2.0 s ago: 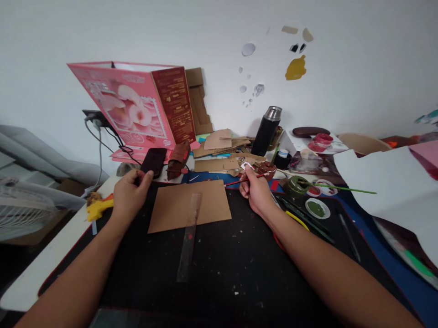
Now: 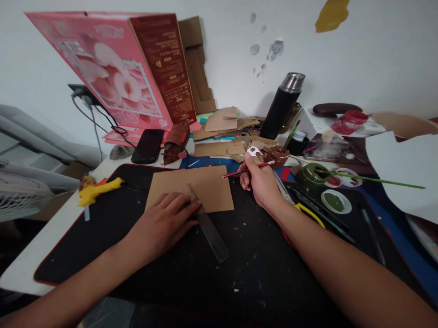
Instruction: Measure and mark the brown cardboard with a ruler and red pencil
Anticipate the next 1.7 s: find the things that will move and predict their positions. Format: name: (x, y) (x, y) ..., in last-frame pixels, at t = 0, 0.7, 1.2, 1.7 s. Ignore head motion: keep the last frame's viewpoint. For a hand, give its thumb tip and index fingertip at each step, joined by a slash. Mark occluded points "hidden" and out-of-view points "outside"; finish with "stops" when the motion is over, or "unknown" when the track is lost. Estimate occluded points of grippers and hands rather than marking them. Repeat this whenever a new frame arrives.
metal ruler: (207, 224) (215, 208) (211, 211) (211, 211)
left hand: (197, 220)/(203, 205) (200, 216)/(201, 210) (197, 254)/(197, 225) (193, 253)/(194, 224)

